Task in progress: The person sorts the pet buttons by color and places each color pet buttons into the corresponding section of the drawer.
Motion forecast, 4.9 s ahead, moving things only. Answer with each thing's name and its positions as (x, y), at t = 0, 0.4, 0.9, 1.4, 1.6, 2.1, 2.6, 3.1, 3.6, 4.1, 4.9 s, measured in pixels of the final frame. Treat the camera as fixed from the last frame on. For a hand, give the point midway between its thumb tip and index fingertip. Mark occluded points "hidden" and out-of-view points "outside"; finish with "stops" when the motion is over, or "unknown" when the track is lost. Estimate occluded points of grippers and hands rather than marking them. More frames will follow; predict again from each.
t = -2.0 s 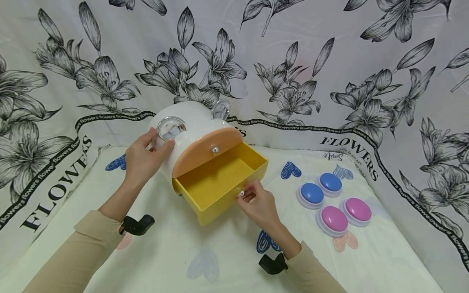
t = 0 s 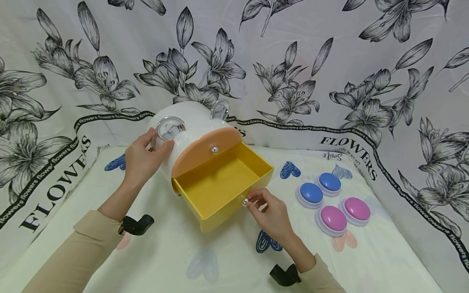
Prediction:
pink pet button: (333, 220) (333, 220) (333, 220) (333, 220) (333, 220) (332, 220) (333, 220) (333, 213) (325, 195) (305, 174) (267, 155)
right hand: (243, 202) (265, 194) (308, 190) (329, 205) (330, 211) (330, 219) (330, 219) (330, 211) (323, 193) (301, 173) (262, 154)

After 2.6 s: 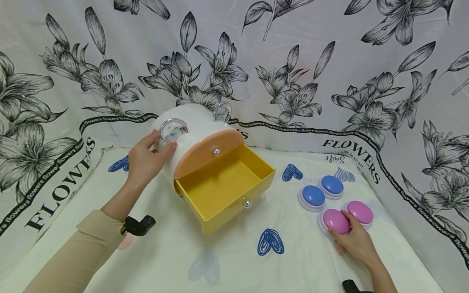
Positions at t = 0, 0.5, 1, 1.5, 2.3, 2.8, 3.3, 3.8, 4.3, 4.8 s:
pink pet button: (335, 222) (335, 215) (327, 197) (307, 176) (269, 157) (242, 164) (224, 179) (210, 188) (202, 190) (201, 192)
right hand: (333, 222) (333, 214) (325, 196) (303, 175) (264, 156) (237, 163) (217, 179) (201, 188) (194, 192) (195, 193)

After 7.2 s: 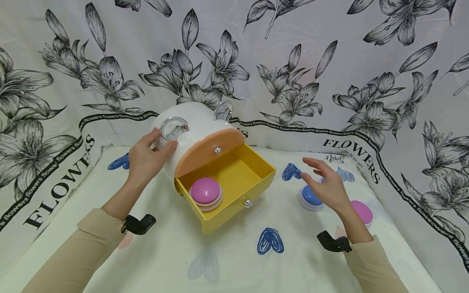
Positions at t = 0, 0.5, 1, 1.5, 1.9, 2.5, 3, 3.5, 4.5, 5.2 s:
pink pet button: (362, 212) (362, 212) (362, 212) (359, 213) (359, 214) (360, 213) (352, 202) (337, 186) (296, 154) (262, 152)
right hand: (299, 167) (337, 174) (359, 192) (361, 208) (360, 212) (362, 212) (353, 202) (336, 185) (293, 153) (258, 151)

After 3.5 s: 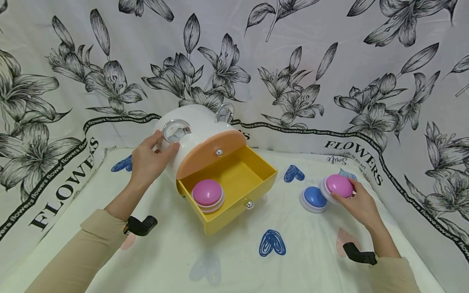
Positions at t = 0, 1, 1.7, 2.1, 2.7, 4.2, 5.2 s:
pink pet button: (338, 187) (297, 156) (262, 153) (248, 161) (237, 170) (234, 177) (235, 176)
right hand: (338, 187) (294, 155) (259, 152) (243, 161) (232, 170) (228, 173) (254, 163)

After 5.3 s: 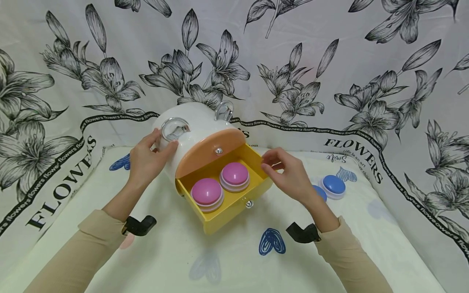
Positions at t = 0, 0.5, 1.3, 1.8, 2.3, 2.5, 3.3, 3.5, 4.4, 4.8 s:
yellow drawer: (226, 192) (226, 192) (226, 192) (226, 192) (225, 191) (225, 190) (219, 183) (218, 182) (212, 173) (210, 172)
right hand: (257, 164) (263, 183) (243, 205) (242, 205) (242, 202) (240, 200) (229, 187) (226, 183) (214, 173) (212, 171)

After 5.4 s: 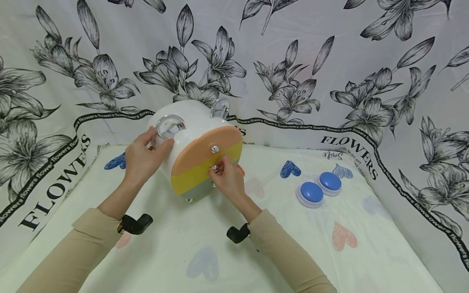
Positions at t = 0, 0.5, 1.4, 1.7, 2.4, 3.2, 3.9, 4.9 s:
gray-green drawer: (204, 188) (204, 188) (204, 188) (206, 187) (205, 187) (211, 186) (215, 188) (219, 192)
right hand: (208, 168) (208, 169) (210, 184) (208, 185) (209, 186) (215, 192) (222, 198) (232, 208)

